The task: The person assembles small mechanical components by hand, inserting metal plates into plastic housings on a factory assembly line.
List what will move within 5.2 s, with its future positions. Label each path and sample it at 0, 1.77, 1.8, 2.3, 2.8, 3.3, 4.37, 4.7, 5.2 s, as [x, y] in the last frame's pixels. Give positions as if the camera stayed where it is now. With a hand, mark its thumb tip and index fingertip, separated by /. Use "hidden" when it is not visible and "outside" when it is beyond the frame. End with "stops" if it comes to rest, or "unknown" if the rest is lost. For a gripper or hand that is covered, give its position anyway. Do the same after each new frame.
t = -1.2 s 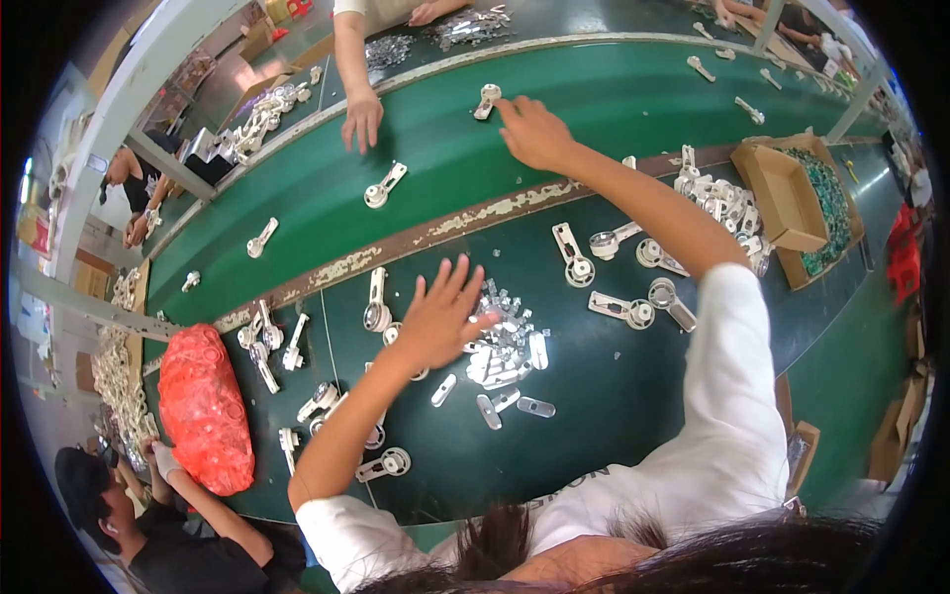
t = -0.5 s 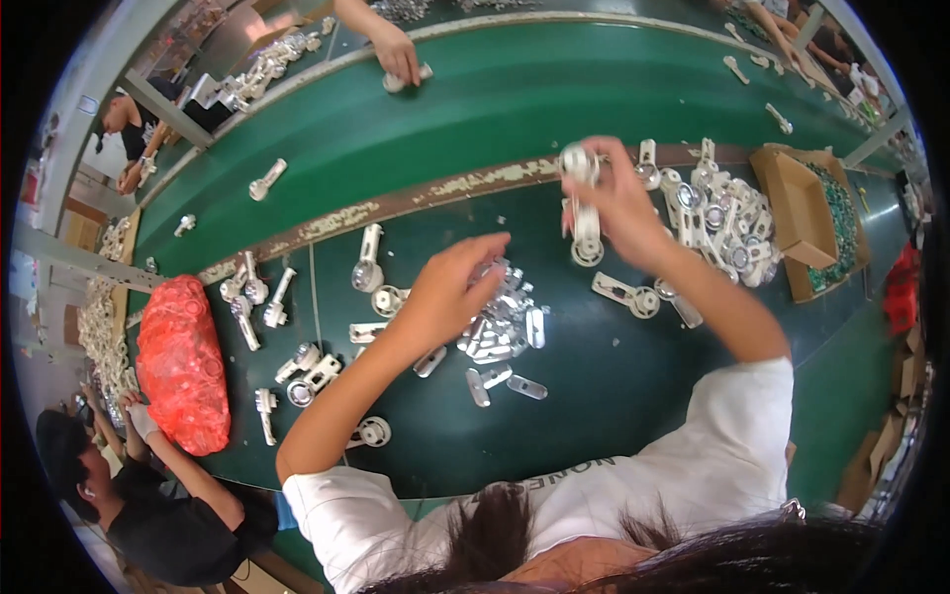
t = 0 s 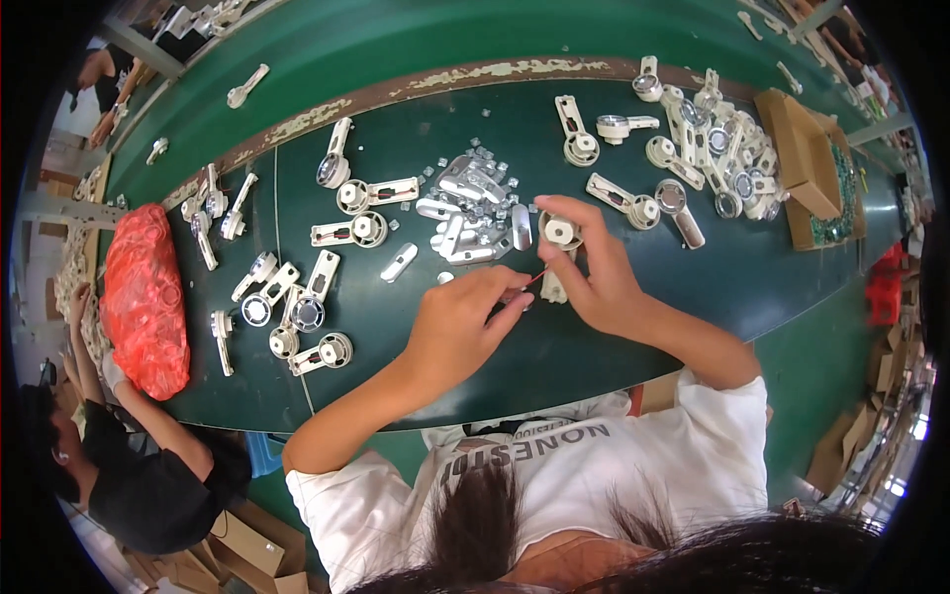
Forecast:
white plastic fan housing: [558, 252] [588, 215] stops
white plastic fan housing: [335, 154] [335, 154] [335, 154] [335, 154] [335, 154] [488, 197] [479, 261] [479, 269] [479, 244]
oval silver metal plate: [512, 294] [488, 294] [490, 295] [499, 292] [490, 311] [472, 291] hidden hidden hidden
left hand: [522, 299]/[522, 281] [488, 299]/[491, 281] [487, 298]/[490, 282] [498, 309]/[501, 296] [497, 302]/[502, 301] [464, 278]/[487, 276] [479, 296]/[492, 276] [479, 305]/[489, 287] [477, 275]/[473, 246]
right hand: [546, 251]/[547, 197] [515, 301]/[512, 289] [514, 300]/[511, 289] [512, 303]/[516, 294] [366, 154]/[314, 171] [488, 205]/[463, 153] [464, 273]/[452, 221] [463, 290]/[453, 233] [471, 243]/[461, 204]

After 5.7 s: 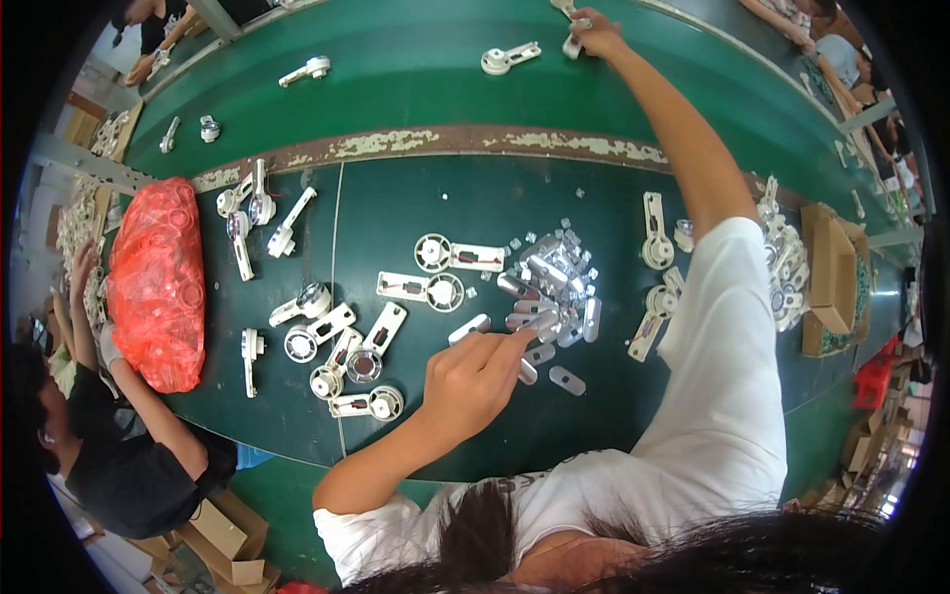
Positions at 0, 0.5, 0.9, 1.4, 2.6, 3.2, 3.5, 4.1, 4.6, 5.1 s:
oval silver metal plate: hidden hidden [484, 338] [518, 350] [518, 356] [519, 348] [519, 344] [519, 337] [512, 332] [514, 340]
left hand: [516, 351]/[527, 332] [472, 342]/[473, 310] [473, 353]/[469, 333] [505, 350]/[520, 328] [512, 354]/[520, 351] [510, 355]/[515, 351] [519, 361]/[522, 346] [510, 354]/[507, 328] [510, 346]/[504, 306] [510, 353]/[503, 348]
right hand: [567, 30]/[572, 20] [566, 208]/[567, 193] [571, 337]/[572, 328] [531, 365]/[531, 350] [533, 355]/[528, 341] [533, 354]/[538, 341] [534, 350]/[534, 338] [534, 351]/[530, 341] [523, 353]/[528, 339] [524, 368]/[519, 350]

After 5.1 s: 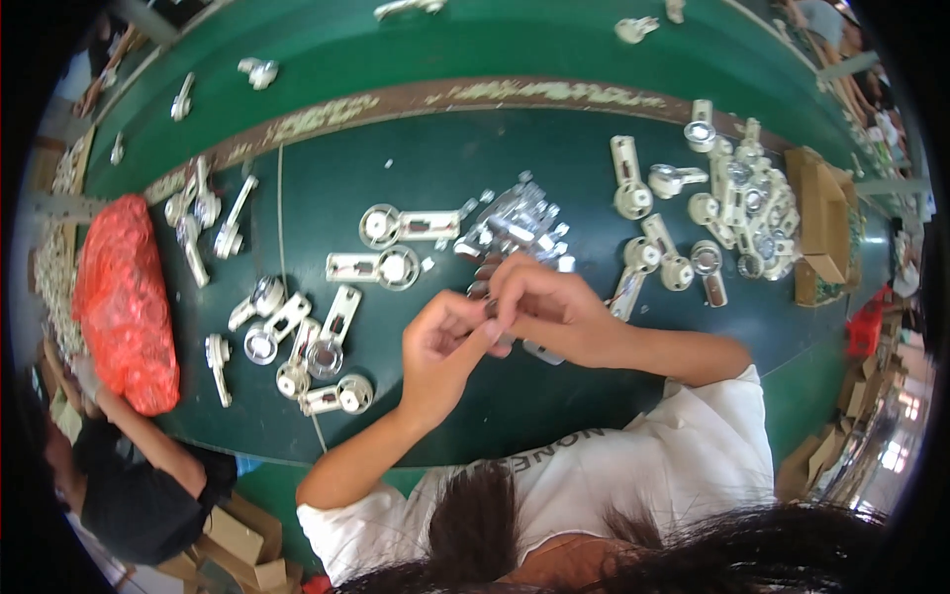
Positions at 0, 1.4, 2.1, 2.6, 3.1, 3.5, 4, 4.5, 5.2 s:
white plastic fan housing: [408, 7] [514, 309] [506, 308] [518, 318] [430, 13] outside outside hidden hidden
white plastic fan housing: hidden hidden [371, 24] [371, 24] [371, 24] [371, 24] [371, 24] [425, 70] [392, 328]
white plastic fan housing: hidden hidden hidden hidden [549, 1] [576, 19] hidden hidden [654, 181]
left hand: [491, 323]/[483, 318] [500, 329]/[512, 316] [505, 331]/[515, 309] [519, 344]/[526, 321] [506, 327]/[502, 272] [516, 347]/[533, 321] [495, 336]/[504, 308] [443, 298]/[433, 246] [434, 364]/[370, 335]
right hand: [507, 340]/[501, 321] [489, 293]/[497, 271] [485, 294]/[488, 268] [490, 306]/[492, 284] outside [554, 30]/outside [621, 145]/[643, 105] [446, 88]/[444, 67] [527, 264]/[520, 241]

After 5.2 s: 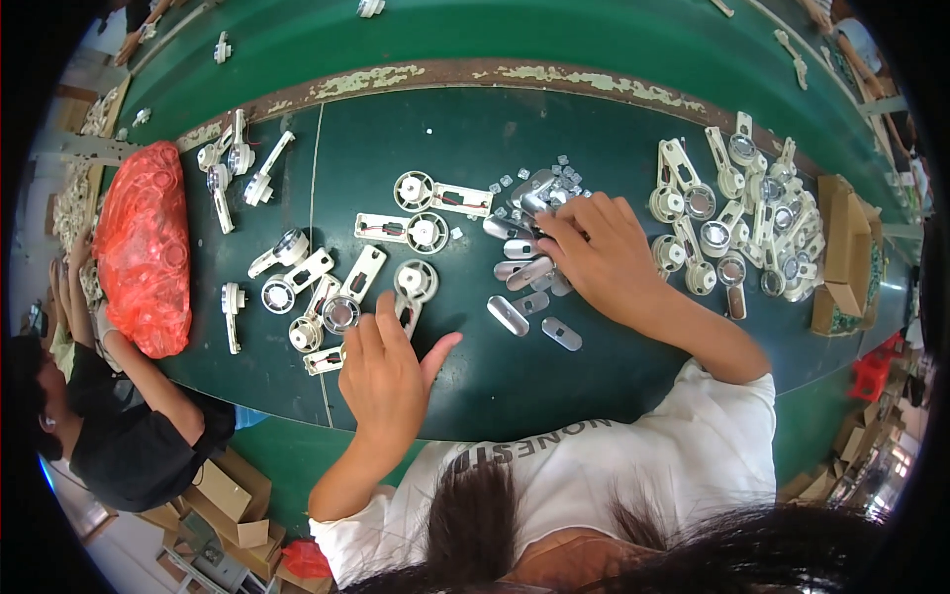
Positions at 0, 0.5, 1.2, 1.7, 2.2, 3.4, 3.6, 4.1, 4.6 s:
left hand: [449, 336]/[388, 299] [493, 262]/[500, 225] [510, 283]/[521, 259] [523, 285]/[528, 278] [526, 289]/[531, 277] [527, 292]/[527, 288] [528, 291]/[528, 287] [522, 292]/[528, 290] [522, 292]/[522, 294]
right hand: [553, 248]/[549, 224] [566, 253]/[561, 241] [556, 296]/[545, 284] [556, 288]/[550, 272] [553, 291]/[541, 274] [548, 285]/[537, 275] [547, 283]/[539, 277] [549, 295]/[550, 285] [563, 300]/[562, 276]

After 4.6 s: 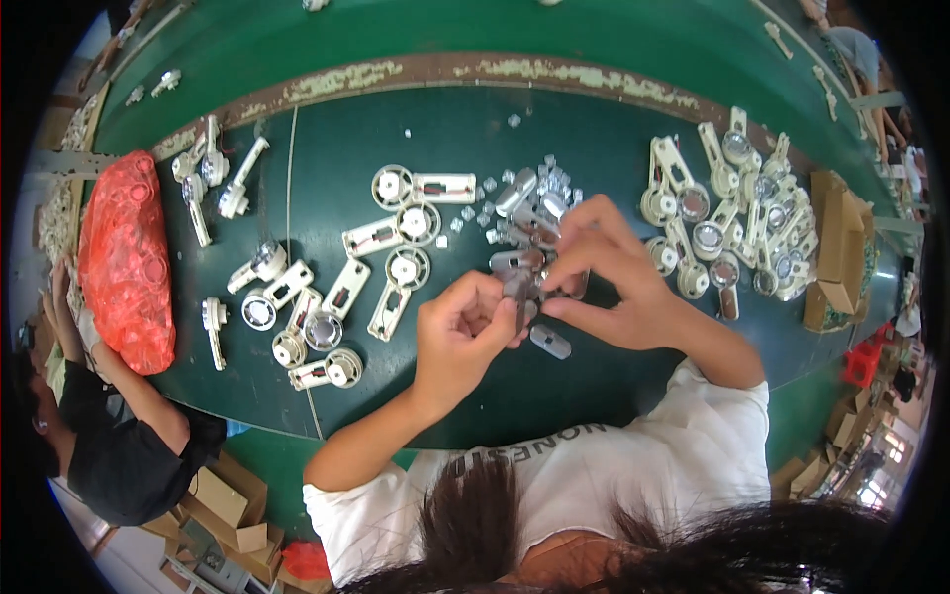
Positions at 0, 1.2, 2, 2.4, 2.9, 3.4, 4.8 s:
white plastic fan housing: hidden [482, 26] [525, 275] [606, 227] [563, 281] [564, 286] [550, 303]
left hand: [512, 302]/[512, 303] [499, 293]/[520, 283] [505, 305]/[525, 293] [500, 301]/[522, 289] [489, 292]/[508, 280] [490, 297]/[507, 290] [509, 311]/[527, 297]
right hand: [554, 310]/[553, 287] [516, 18]/outside [494, 255]/[512, 229] [590, 158]/[573, 173] [535, 305]/[516, 284] [520, 314]/[527, 298] [511, 298]/[528, 260]

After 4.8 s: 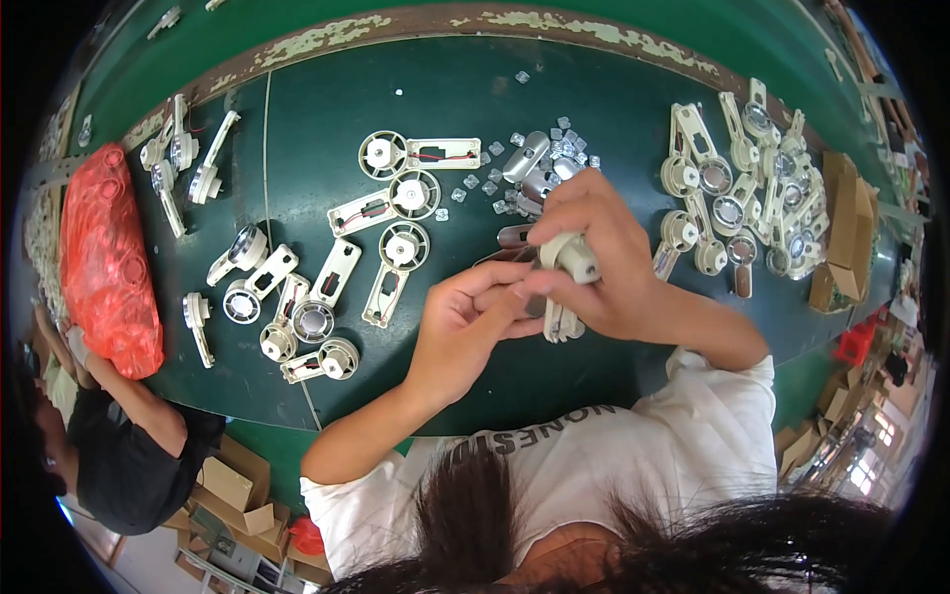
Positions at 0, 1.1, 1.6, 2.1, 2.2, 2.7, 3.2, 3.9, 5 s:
white plastic fan housing: [566, 282] [566, 300] [577, 306] hidden hidden hidden hidden hidden hidden
oval silver metal plate: hidden hidden hidden [524, 263] [535, 260] [508, 256] [512, 276] [521, 265] [494, 253]
left hand: [518, 289]/[536, 272] [552, 334]/[559, 301] [563, 329]/[578, 290] [508, 275]/[512, 248] [509, 284]/[510, 251] [499, 280]/[495, 270] [505, 275]/[511, 260] [497, 270]/[516, 257] [478, 255]/[499, 262]
right hand: [523, 278]/[544, 236] [533, 274]/[545, 253] [547, 259]/[555, 248] outside outside [576, 271]/[569, 251] [585, 244]/[584, 234] [544, 285]/[542, 268] [530, 313]/[508, 293]

